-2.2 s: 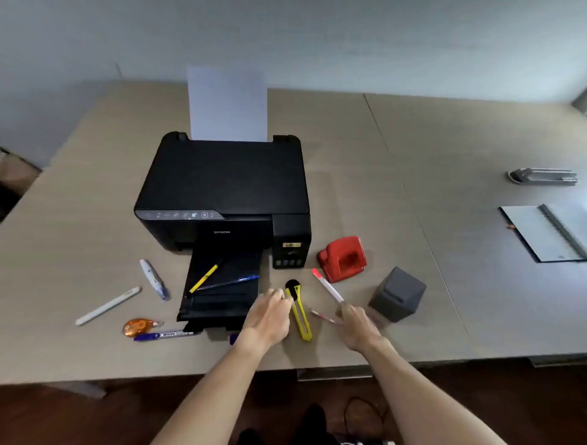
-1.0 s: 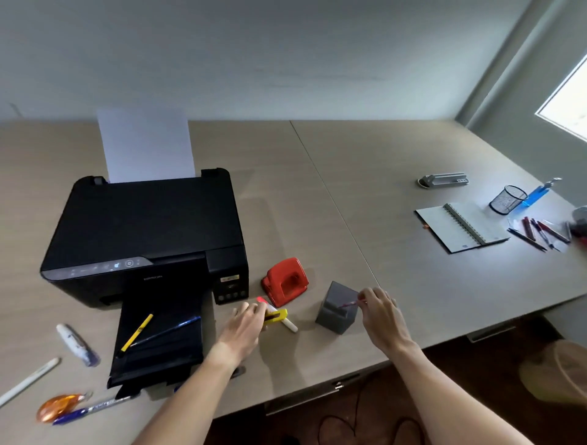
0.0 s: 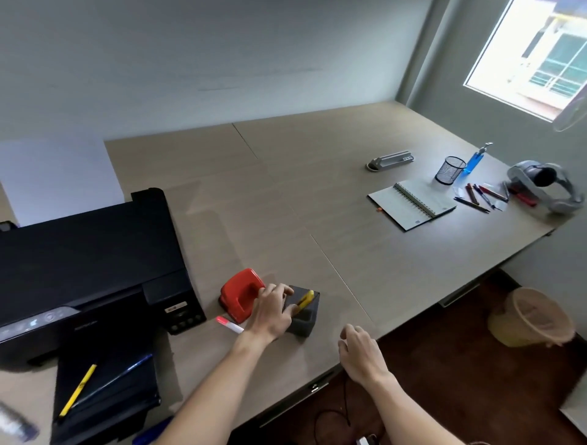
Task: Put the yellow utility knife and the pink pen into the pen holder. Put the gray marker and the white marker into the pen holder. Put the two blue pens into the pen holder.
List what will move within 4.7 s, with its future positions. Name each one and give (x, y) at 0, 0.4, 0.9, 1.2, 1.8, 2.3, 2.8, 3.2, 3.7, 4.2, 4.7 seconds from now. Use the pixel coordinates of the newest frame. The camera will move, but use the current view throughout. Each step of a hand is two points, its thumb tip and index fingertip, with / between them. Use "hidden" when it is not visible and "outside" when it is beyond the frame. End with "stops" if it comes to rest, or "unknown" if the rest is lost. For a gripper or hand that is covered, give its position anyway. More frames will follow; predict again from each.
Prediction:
yellow utility knife: (304, 302) (305, 317) stops
gray marker with blue cap: (154, 432) (154, 432) (132, 438) (163, 411) (201, 360) (262, 314) (289, 302) (292, 295) stops
white marker with pink tip: (233, 326) (233, 326) (231, 332) (229, 341) (281, 312) (311, 305) stops
left hand: (297, 304)/(291, 292) (216, 346)/(220, 344) (164, 436)/(167, 409) (157, 432)/(165, 414) (197, 360)/(200, 363) (256, 310)/(258, 309) (287, 292)/(284, 284) (269, 299)/(271, 294) (169, 417)/(176, 418) outside outside
right hand: (342, 338)/(344, 339) (279, 368)/(279, 370) (251, 347)/(253, 341) (257, 345)/(255, 340) (298, 315)/(291, 305) (327, 302)/(323, 297) (354, 325)/(348, 308) (330, 346)/(321, 350) (233, 359)/(237, 370) (141, 370)/(124, 355) (149, 368)/(141, 357)

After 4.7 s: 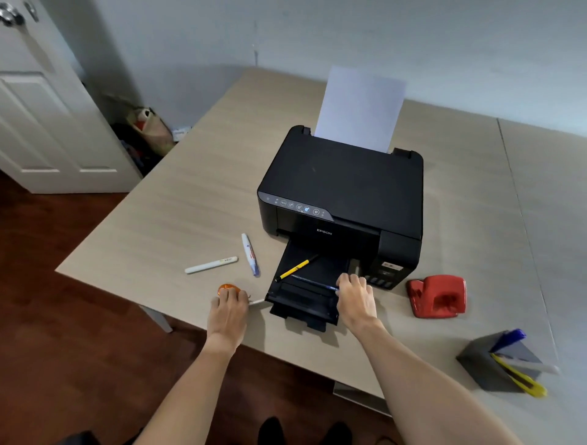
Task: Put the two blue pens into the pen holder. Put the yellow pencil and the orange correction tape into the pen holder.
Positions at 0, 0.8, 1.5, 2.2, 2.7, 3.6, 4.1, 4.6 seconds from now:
blue pen: (316, 284) (496, 336) (552, 375) (541, 375) (533, 374) stops
white and blue pen: (251, 303) (424, 303) (504, 346) (513, 364) (520, 377) stops
yellow pencil: (295, 268) (295, 268) (295, 268) (295, 268) (295, 268) (316, 269) (503, 322) (528, 365)
orange correction tape: (228, 289) (228, 289) (228, 289) (228, 289) (238, 284) (256, 273) (432, 311) (499, 343)
left hand: (227, 331)/(233, 316) (409, 307)/(418, 306) (511, 332)/(515, 334) (441, 300)/(446, 301) (253, 289)/(253, 288) (254, 280)/(253, 270) (436, 313)/(437, 299) (511, 349)/(528, 334)
right hand: (343, 294)/(341, 281) (537, 363)/(534, 353) outside (545, 347)/(534, 347) (341, 287)/(337, 286) (343, 286)/(334, 277) (545, 360)/(531, 336) (582, 384)/(564, 353)

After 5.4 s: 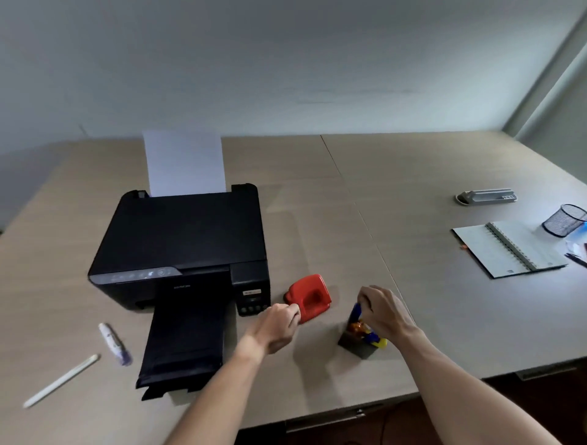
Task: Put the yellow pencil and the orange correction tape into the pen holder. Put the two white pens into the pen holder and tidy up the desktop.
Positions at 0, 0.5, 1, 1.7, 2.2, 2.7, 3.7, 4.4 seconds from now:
white pen with yellow tip: (61, 381) (61, 381) (63, 381) (163, 336) (296, 314) (343, 309) (359, 299) (359, 299)
white correction pen: (116, 343) (116, 343) (103, 342) (233, 311) (383, 322) (379, 318) (383, 311) (383, 311)
dark gray square pen holder: (360, 338) (360, 338) (360, 338) (360, 338) (360, 338) (360, 338) (362, 331) (373, 318)
left hand: (297, 312)/(292, 319) (98, 360)/(101, 384) (27, 401)/(24, 395) (130, 345)/(131, 353) (274, 310)/(277, 316) (333, 295)/(335, 298) (317, 305)/(322, 279) (299, 288)/(308, 270)
right hand: (367, 299)/(365, 307) (171, 341)/(181, 346) (103, 351)/(113, 346) (245, 310)/(245, 314) (398, 324)/(397, 324) (389, 322)/(388, 315) (365, 348)/(380, 324) (363, 330)/(384, 306)

